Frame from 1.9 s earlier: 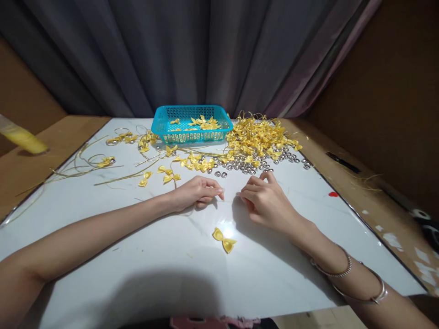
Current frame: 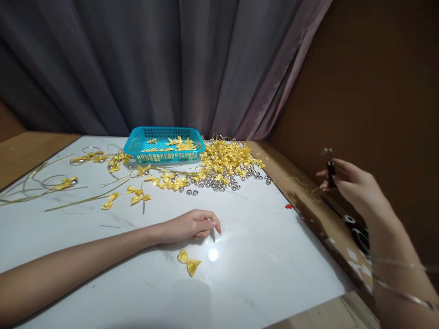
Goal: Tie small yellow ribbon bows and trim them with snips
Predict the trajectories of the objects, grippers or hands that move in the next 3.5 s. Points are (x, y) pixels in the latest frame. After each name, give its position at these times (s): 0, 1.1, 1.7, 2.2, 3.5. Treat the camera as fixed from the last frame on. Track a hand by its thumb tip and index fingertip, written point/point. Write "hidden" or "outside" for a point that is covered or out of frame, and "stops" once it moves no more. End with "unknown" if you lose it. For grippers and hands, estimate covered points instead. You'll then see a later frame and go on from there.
small black thread snips: (331, 171) (251, 243) (230, 241) stops
left hand: (220, 223)/(220, 233) (221, 228)/(223, 240) (222, 232)/(222, 245) stops
right hand: (329, 177)/(326, 160) (248, 243)/(247, 243) (230, 239)/(226, 257) (229, 237)/(229, 256) (229, 238)/(230, 257)

